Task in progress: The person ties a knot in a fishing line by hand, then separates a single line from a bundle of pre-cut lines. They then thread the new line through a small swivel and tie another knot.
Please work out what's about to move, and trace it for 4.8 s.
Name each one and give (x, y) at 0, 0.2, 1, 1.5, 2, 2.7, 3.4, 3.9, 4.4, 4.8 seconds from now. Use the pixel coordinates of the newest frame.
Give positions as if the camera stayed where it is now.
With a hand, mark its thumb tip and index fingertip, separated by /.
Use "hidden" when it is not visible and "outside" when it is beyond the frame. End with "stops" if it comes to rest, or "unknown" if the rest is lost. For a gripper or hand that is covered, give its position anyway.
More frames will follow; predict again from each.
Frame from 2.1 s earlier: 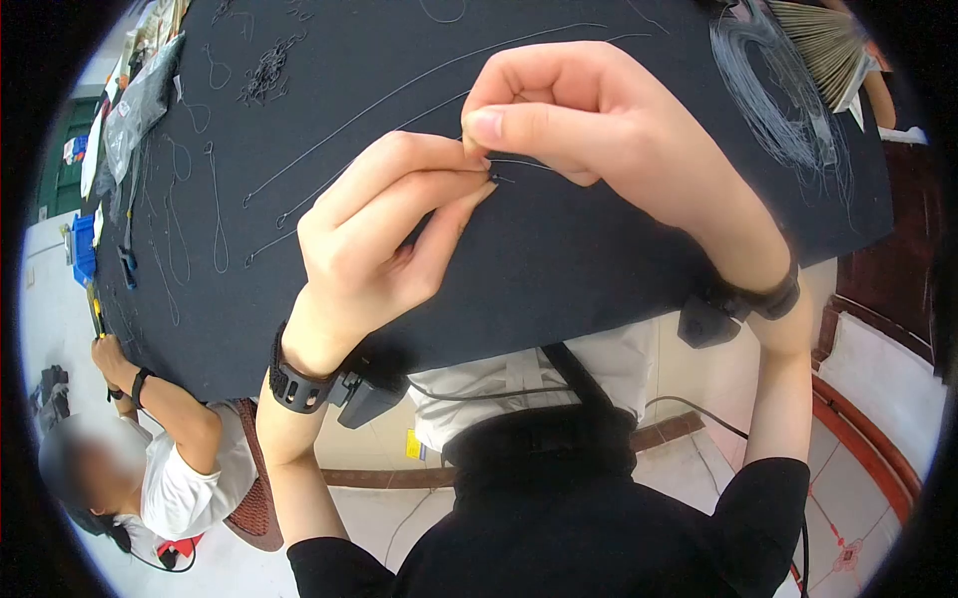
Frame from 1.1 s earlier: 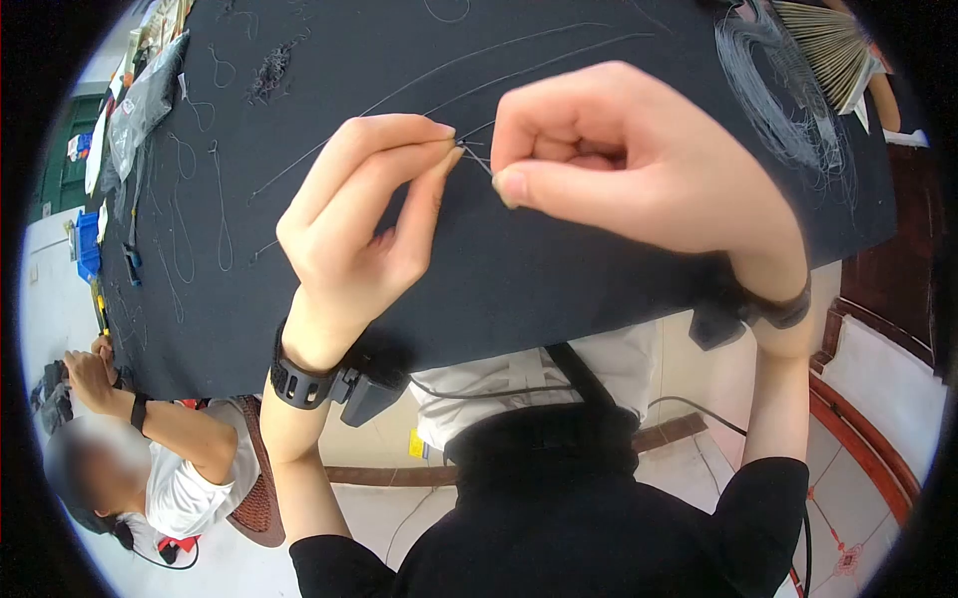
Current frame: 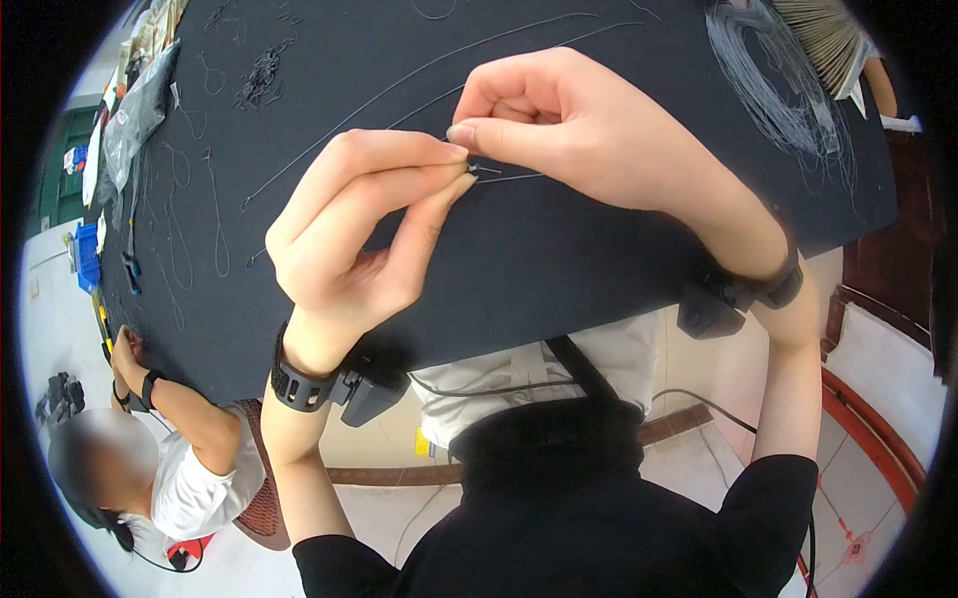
gray fishing line: (516, 178) (467, 181) (474, 196) (532, 180) (533, 185) (535, 191) (515, 193) (499, 202) (508, 208) (536, 206)
small dark metal swivel: (472, 167) (449, 150) (443, 172) (482, 183) (489, 186) (499, 191) (463, 174) (439, 165) (441, 184) (443, 194)
left hand: (445, 176)/(448, 161) (426, 164)/(425, 150) (422, 179)/(409, 163) (453, 193)/(456, 181) (452, 194)/(437, 182) (466, 198)/(478, 182) (422, 183)/(424, 170) (405, 176)/(404, 166) (409, 195)/(404, 186) (431, 213)/(417, 187)
right hand: (468, 143)/(475, 153) (481, 165)/(488, 174) (473, 174)/(489, 187) (488, 130)/(494, 154) (464, 206)/(472, 219) (478, 145)/(474, 174) (460, 68)/(442, 107) (489, 56)/(465, 104) (531, 93)/(535, 139) (522, 104)/(523, 148)

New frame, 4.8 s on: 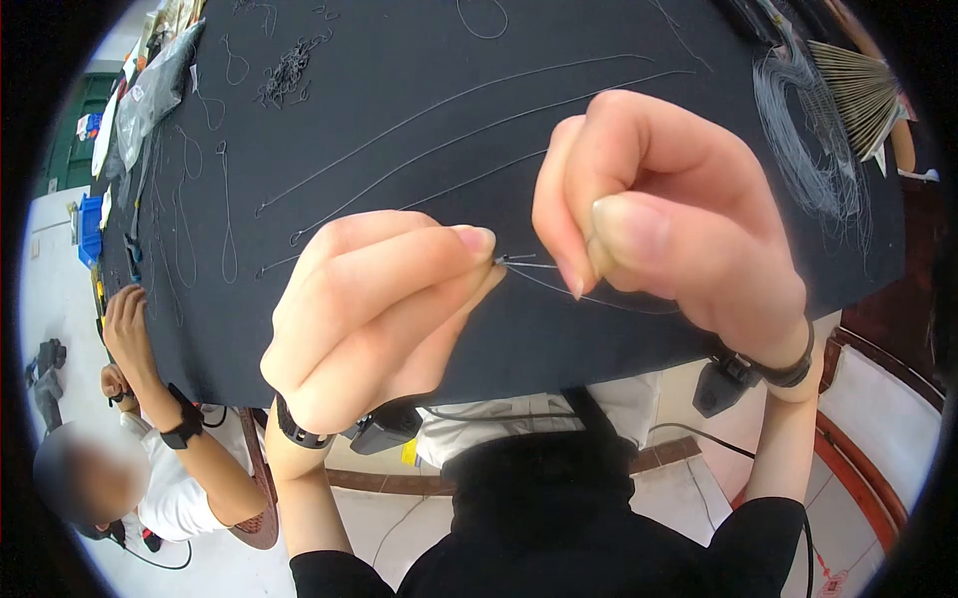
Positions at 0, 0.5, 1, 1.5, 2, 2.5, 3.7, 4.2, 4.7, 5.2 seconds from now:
gray fishing line: (611, 305) (614, 298) (618, 305) (583, 281) (576, 244) (575, 292) (595, 308) (586, 285) (571, 319) (585, 311)
small dark metal swivel: (501, 260) (503, 261) (504, 262) (494, 223) (494, 196) hidden (549, 243) (513, 200) (509, 201) (505, 202)
right hand: (637, 219)/(613, 249) (628, 220)/(618, 253) (635, 230)/(617, 254) (631, 208)/(593, 206) (581, 212)/(572, 232) (535, 266)/(529, 273) (585, 145)/(553, 208) (584, 210)/(567, 223) (523, 225)/(516, 229) (555, 215)/(554, 209)

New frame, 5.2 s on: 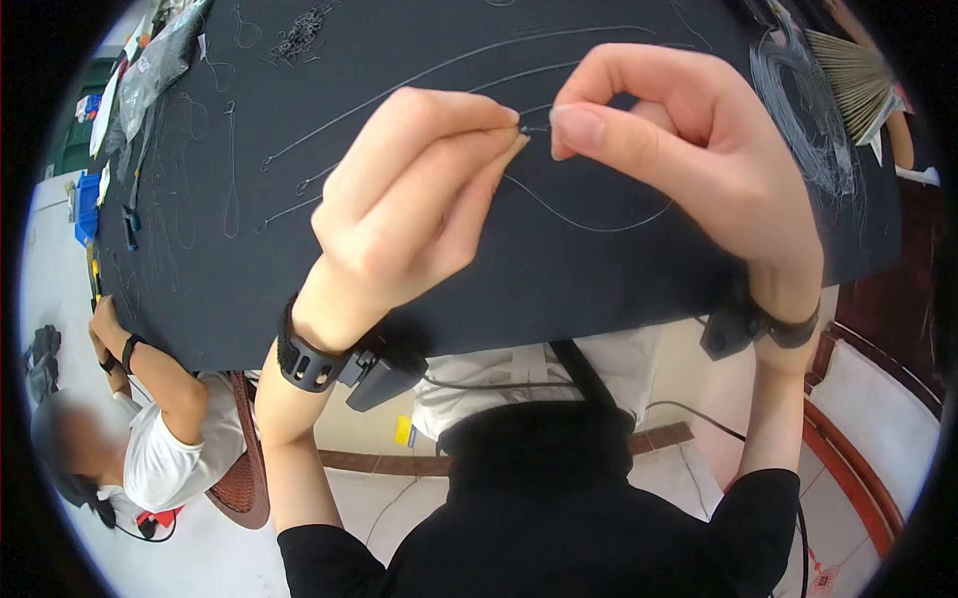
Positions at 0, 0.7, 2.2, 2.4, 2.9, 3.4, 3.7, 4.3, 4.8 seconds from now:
gray fishing line: (599, 230) (572, 229) (525, 177) (527, 174) (579, 243) (604, 239) (616, 237) (599, 244) (564, 264)
left hand: (490, 139)/(499, 128) (505, 156)/(506, 140) (481, 163)/(485, 127) (486, 159)/(492, 127) (463, 125)/(467, 112) unknown
right hand: (572, 132)/(568, 136) (547, 164)/(539, 170) (548, 203)/(540, 201) (563, 179)/(551, 179) (650, 50)/(613, 121) (669, 46)/(630, 94) (673, 56)/(638, 106) (702, 93)/(682, 152) (626, 76)/(599, 121)

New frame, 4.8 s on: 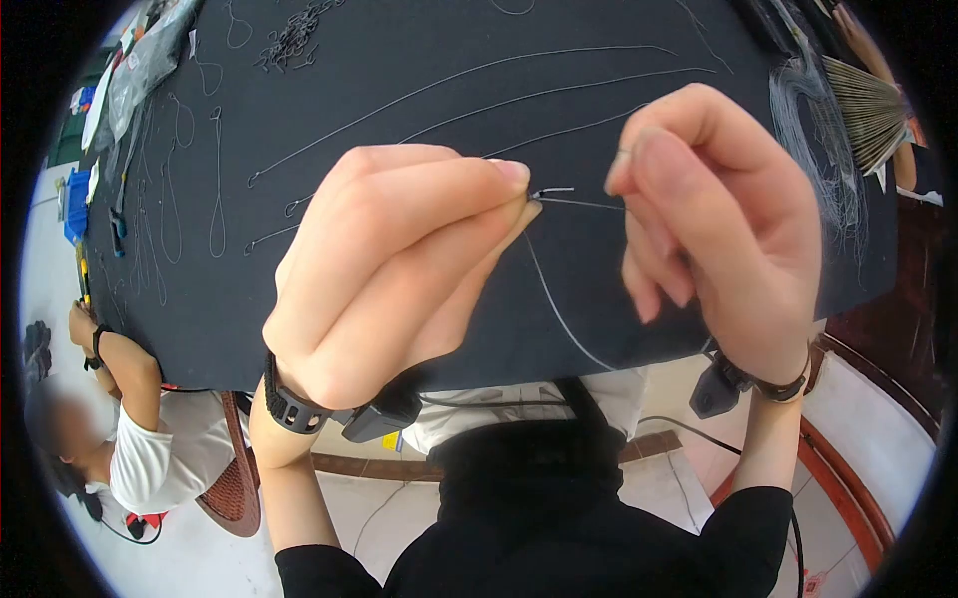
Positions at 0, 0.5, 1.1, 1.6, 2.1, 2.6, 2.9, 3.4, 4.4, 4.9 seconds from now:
gray fishing line: (584, 350) (610, 316) (607, 316) (606, 200) (569, 157) (558, 195) (598, 307) (561, 263) (567, 236) (570, 235)
small dark metal swivel: (533, 194) (485, 123) (431, 71) (438, 70) (424, 85) (421, 74) (432, 79) (458, 100) (498, 184) (498, 180)
left hand: (485, 201)/(503, 195) (436, 136)/(449, 113) (409, 86)/(419, 72) (420, 87)/(427, 77) (374, 103)/(385, 84) (380, 92)/(392, 71) (412, 100)/(405, 90) (428, 113)/(429, 106) (450, 191)/(463, 183) (450, 184)/(458, 174)
right hand: (679, 144)/(636, 188) (705, 191)/(656, 203) (663, 229)/(636, 262) (724, 301)/(675, 334) (650, 237)/(606, 269) (610, 180)/(568, 196) (596, 165)/(563, 199) (580, 169)/(556, 188) (623, 279)/(612, 274) (626, 286)/(615, 281)

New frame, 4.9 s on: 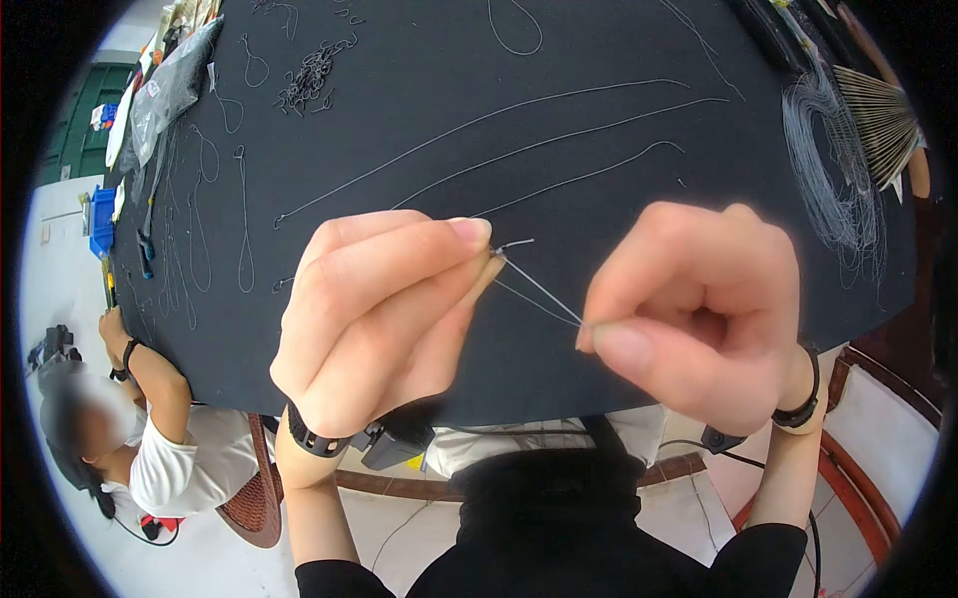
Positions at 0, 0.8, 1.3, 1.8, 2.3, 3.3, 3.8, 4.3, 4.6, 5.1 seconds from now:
gray fishing line: (563, 306) (568, 305) (569, 307) (567, 308) (567, 309) (617, 348) (612, 334) (546, 255) (600, 320) (611, 318)
small dark metal swivel: (497, 251) (497, 247) (497, 247) (496, 247) (497, 247) (569, 303) (559, 301) (515, 209) (533, 231) (563, 270)
right hand: (615, 353)/(605, 348) (620, 348)/(610, 343) (621, 350)/(611, 345) (618, 351)/(608, 346) (618, 351)/(607, 345) (600, 237)/(585, 234) (550, 238)/(554, 236) (589, 267)/(598, 273) (575, 259)/(576, 264) (556, 229)/(553, 226)

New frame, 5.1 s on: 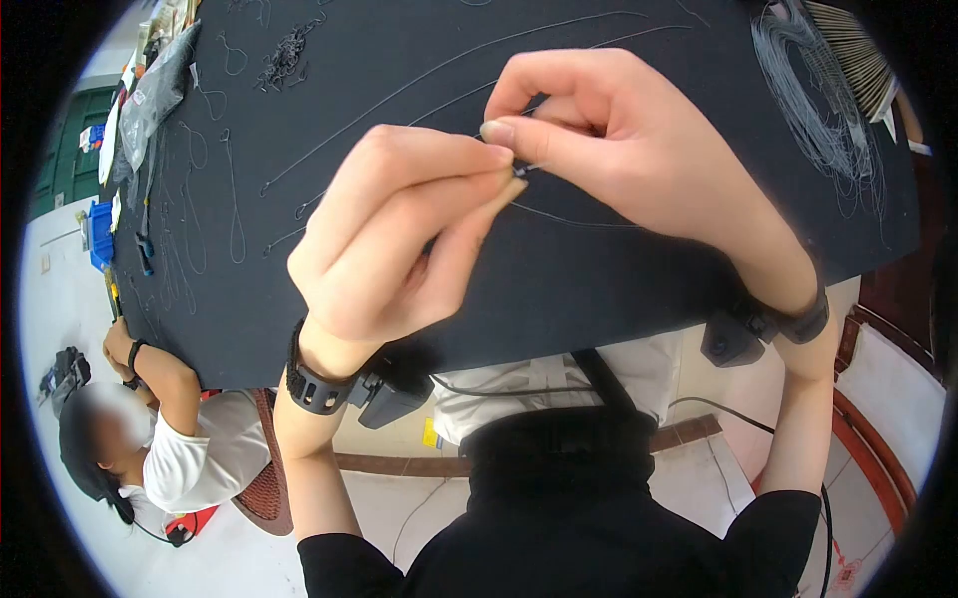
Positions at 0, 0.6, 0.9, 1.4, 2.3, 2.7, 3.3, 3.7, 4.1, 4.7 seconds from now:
gray fishing line: (581, 223) (506, 176) (587, 234) (601, 238) (600, 232) (586, 206) (475, 157) (497, 152) (500, 136) (492, 128)
small dark metal swivel: (518, 170) (495, 134) (508, 147) (531, 171) (535, 174) (513, 156) (414, 88) (464, 113) (475, 109) hidden
left hand: (485, 178)/(490, 165) (467, 149)/(473, 137) (495, 170)/(499, 159) (500, 177)/(505, 167) (504, 181)/(509, 171) (480, 168)/(488, 155) (394, 106)/(382, 95) (440, 131)/(436, 114) (456, 130)/(459, 104) (463, 128)/(460, 114)
right hand: (511, 138)/(513, 142) (531, 168)/(539, 171) (512, 140)/(509, 144) (523, 92)/(509, 130) (509, 86)/(483, 129) (506, 123)/(508, 141) (532, 185)/(539, 192) (518, 84)/(479, 123) (501, 98)/(483, 124) (500, 98)/(489, 120)

